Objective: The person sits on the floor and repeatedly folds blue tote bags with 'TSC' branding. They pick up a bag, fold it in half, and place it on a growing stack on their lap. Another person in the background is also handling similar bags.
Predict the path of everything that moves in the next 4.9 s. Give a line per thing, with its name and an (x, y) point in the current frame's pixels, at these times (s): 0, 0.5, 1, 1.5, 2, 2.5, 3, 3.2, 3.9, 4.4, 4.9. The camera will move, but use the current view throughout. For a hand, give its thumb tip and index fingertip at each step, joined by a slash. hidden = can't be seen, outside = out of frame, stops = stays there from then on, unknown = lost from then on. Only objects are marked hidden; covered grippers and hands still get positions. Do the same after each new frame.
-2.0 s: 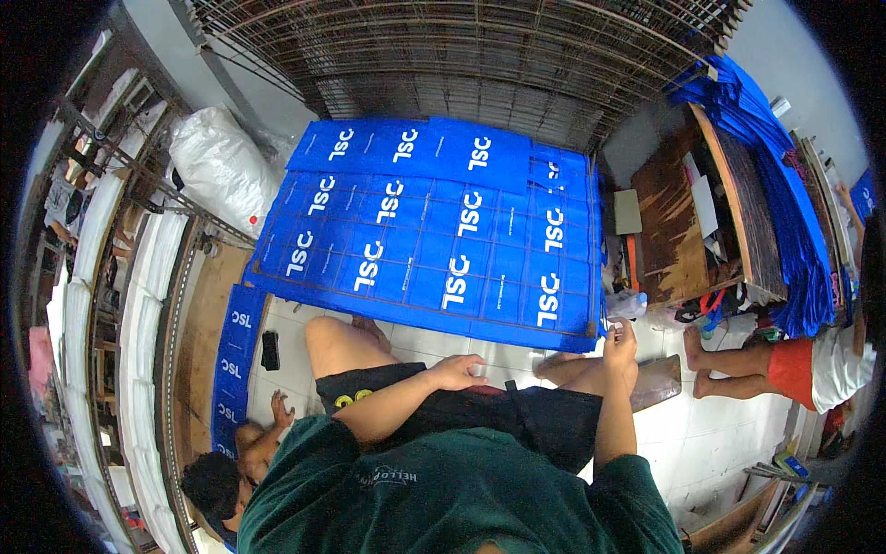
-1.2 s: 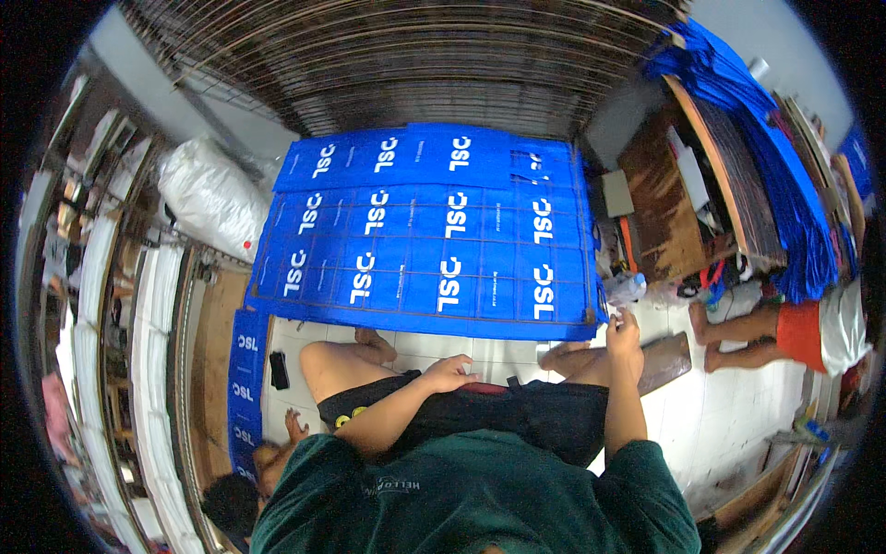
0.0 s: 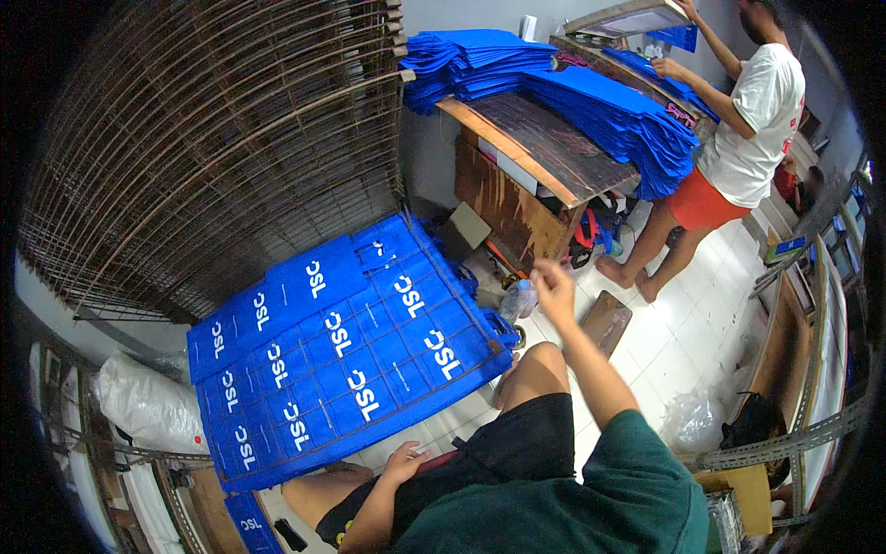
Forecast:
blue tote bag with white logo: (648, 69) (648, 69) (587, 84) (597, 86) (438, 333) (377, 311) (371, 254) stops
left hand: (430, 455)/(418, 445) (418, 454)/(406, 448) (414, 460)/(401, 455) (439, 432)/(428, 425) (378, 373)/(412, 357) (364, 355)/(357, 324) (318, 459)/(297, 445) (326, 493)/(308, 492) (326, 489)/(306, 491) (320, 492)/(305, 491) (314, 506)/(296, 498)
right hand: (534, 275)/(536, 266) (670, 102)/(658, 111) (640, 98)/(647, 105) (662, 89)/(664, 77) (554, 260)/(531, 220) (492, 273)/(469, 253) (437, 252)/(429, 238) (436, 249)/(430, 237) (439, 247)/(438, 235) (445, 257)/(451, 245) (506, 286)/(510, 273)

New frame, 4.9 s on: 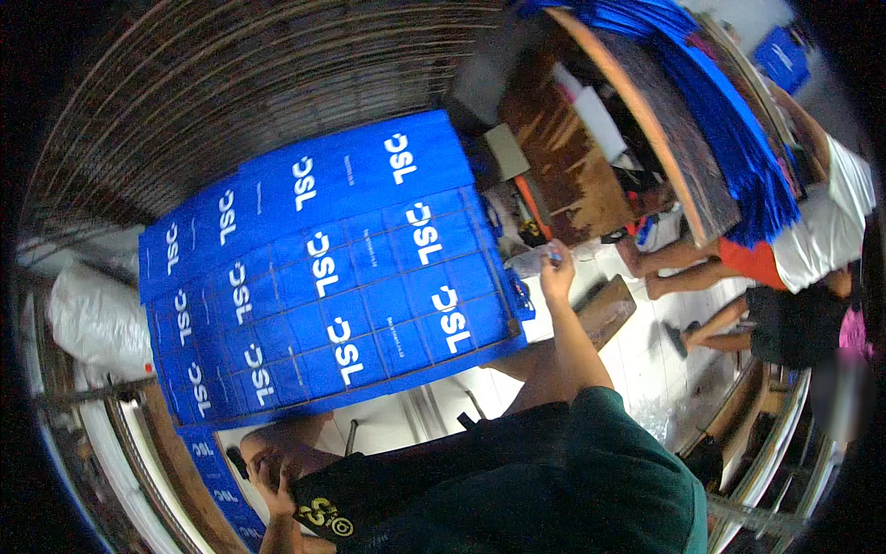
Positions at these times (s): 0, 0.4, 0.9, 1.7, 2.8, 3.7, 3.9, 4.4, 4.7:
left hand: (279, 472)/(260, 461) (287, 467)/(271, 451) (299, 468)/(288, 458) (407, 464)/(394, 435) (408, 446)/(391, 423) (405, 449)/(386, 426) stops
right hand: (544, 254)/(554, 241) (633, 283)/(648, 268) (647, 236)/(687, 215) (647, 236)/(684, 214) (647, 247)/(686, 219) (643, 247)/(683, 218) (644, 250)/(684, 220) (651, 238)/(687, 221) (671, 226)/(694, 214)

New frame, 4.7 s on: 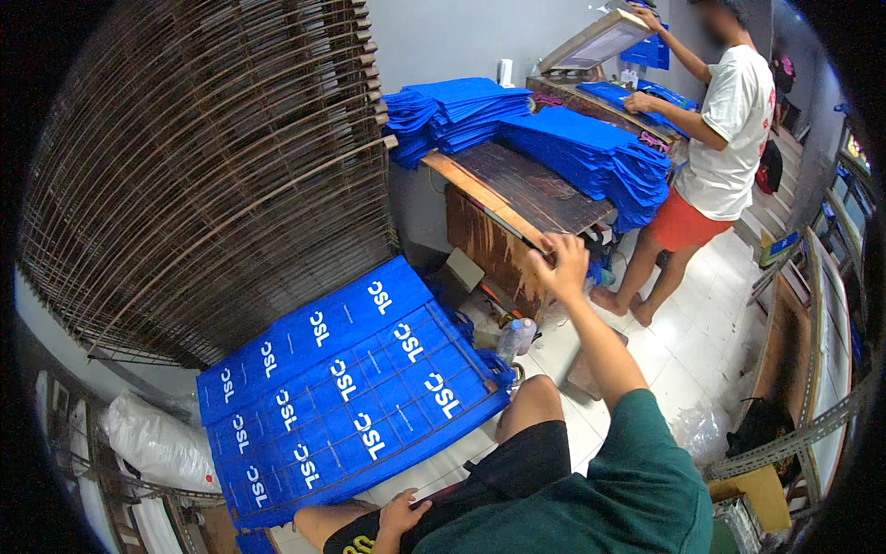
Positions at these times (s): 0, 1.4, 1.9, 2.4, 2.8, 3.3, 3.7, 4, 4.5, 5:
blue tote bag with white logo: (619, 98) (512, 173) (311, 444) (187, 430) (231, 445) (233, 440) stops
left hand: (430, 504)/(414, 491) (478, 438)/(480, 415) (297, 482)/(310, 468) (186, 445)/(178, 441) (246, 468)/(235, 480) (248, 467)/(235, 477) (250, 465)/(237, 474) (250, 465)/(237, 474) (246, 468)/(229, 479) (297, 524)/(282, 527)
right hand: (536, 253)/(550, 235) (576, 154)/(567, 128) (343, 404)/(332, 359) (237, 387)/(237, 358) (285, 411)/(283, 403) (291, 416)/(289, 410) (294, 415)/(292, 411) (295, 413)/(293, 407) (300, 414)/(302, 410) (408, 407)/(406, 400)

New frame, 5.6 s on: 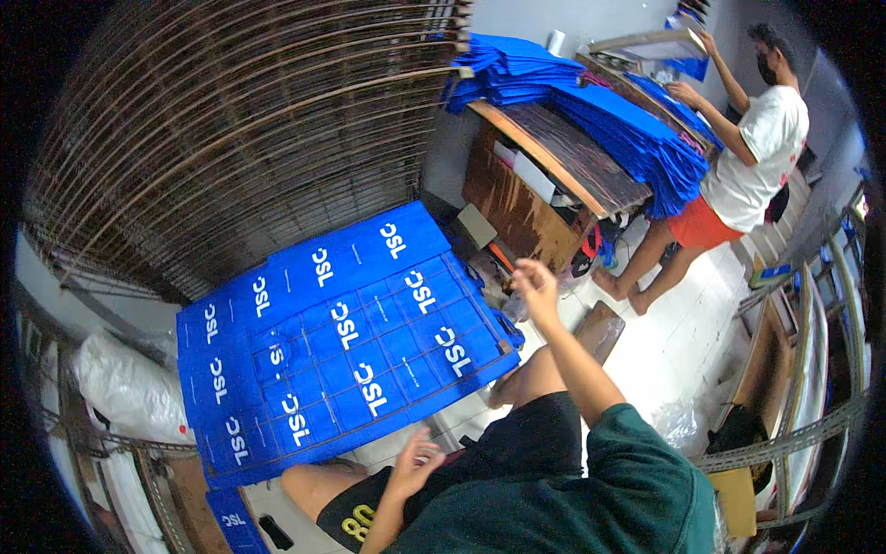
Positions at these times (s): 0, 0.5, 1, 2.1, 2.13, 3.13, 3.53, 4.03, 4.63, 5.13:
blue tote bag with white logo: (659, 96) (659, 96) (621, 114) (392, 384) (382, 390) (255, 368) (259, 364) (260, 361) stops
left hand: (442, 459)/(427, 431) (431, 452)/(415, 437) (427, 456)/(410, 442) (335, 430)/(365, 402) (339, 438)/(357, 410) (283, 390)/(259, 393) (289, 379)/(277, 378) (293, 378)/(281, 377) stops
right hand: (517, 273)/(518, 265) (671, 152)/(666, 151) (659, 136)/(665, 135) (499, 323)/(485, 281) (489, 326)/(476, 287) (330, 358)/(320, 338) (332, 357)/(323, 339) (328, 357)/(324, 334) (334, 357)/(335, 334) (376, 348)/(380, 329)

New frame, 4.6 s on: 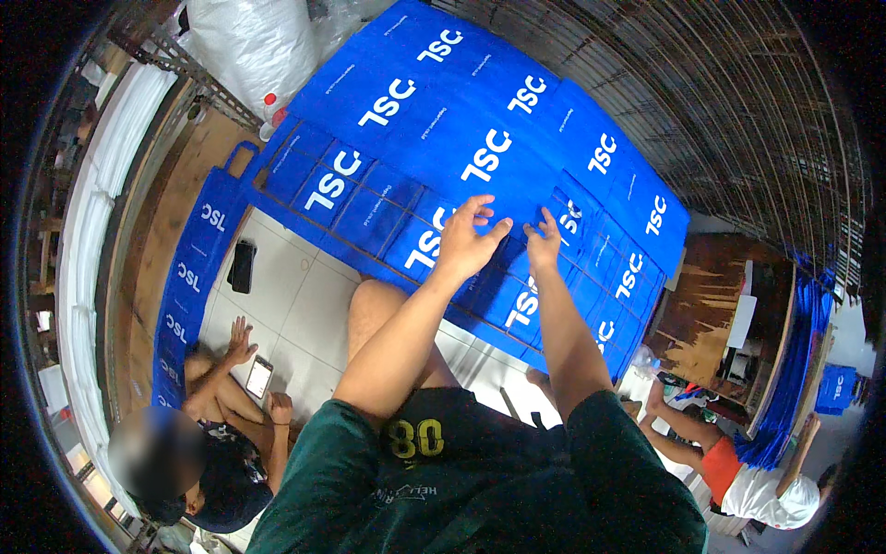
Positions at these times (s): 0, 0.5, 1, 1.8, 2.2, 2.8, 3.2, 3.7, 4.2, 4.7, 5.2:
blue tote bag with white logo: hidden hidden (815, 419) (806, 393) (803, 382) (804, 412) (749, 448) (649, 425) (618, 222) (562, 212) (562, 211)
left hand: (509, 224)/(489, 201) (504, 230)/(485, 205) (463, 229)/(457, 206) (415, 242)/(403, 223) (436, 312)/(439, 286) (585, 390)/(590, 366) (706, 352)/(692, 376) (591, 314)/(581, 320) (520, 221)/(522, 200) (487, 215)/(482, 199) (487, 214)/(481, 198)
right hand: (523, 226)/(544, 210) (566, 273)/(583, 261) (692, 357)/(703, 356) (788, 421)/(792, 428) (786, 406)/(790, 409) (790, 447)/(797, 443) (739, 514)/(747, 500) (725, 403)/(721, 380) (641, 312)/(652, 284) (590, 283)/(594, 263) (591, 281)/(598, 262)

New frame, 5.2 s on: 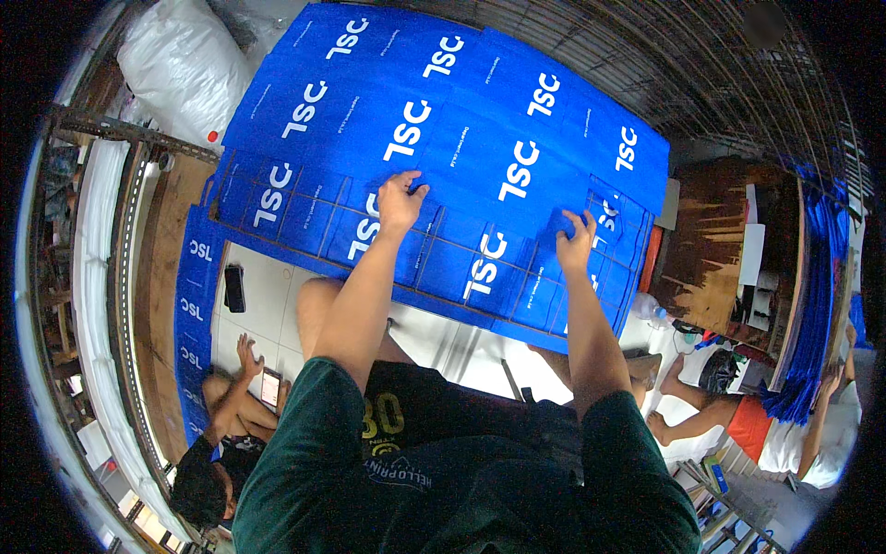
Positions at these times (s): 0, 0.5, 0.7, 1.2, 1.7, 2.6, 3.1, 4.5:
left hand: (426, 188)/(417, 174) (426, 187)/(415, 172) (427, 186)/(414, 172) (427, 186)/(400, 156) (419, 222)/(385, 181) (491, 378)/(483, 340) (493, 379)/(483, 345) (473, 379)/(478, 344)
right hand: (563, 235)/(566, 213) (560, 233)/(569, 214) (561, 233)/(573, 219) (576, 267)/(583, 262) (658, 360)/(662, 360) (638, 370)/(645, 372) (640, 367)/(643, 369) (632, 361)/(630, 351)

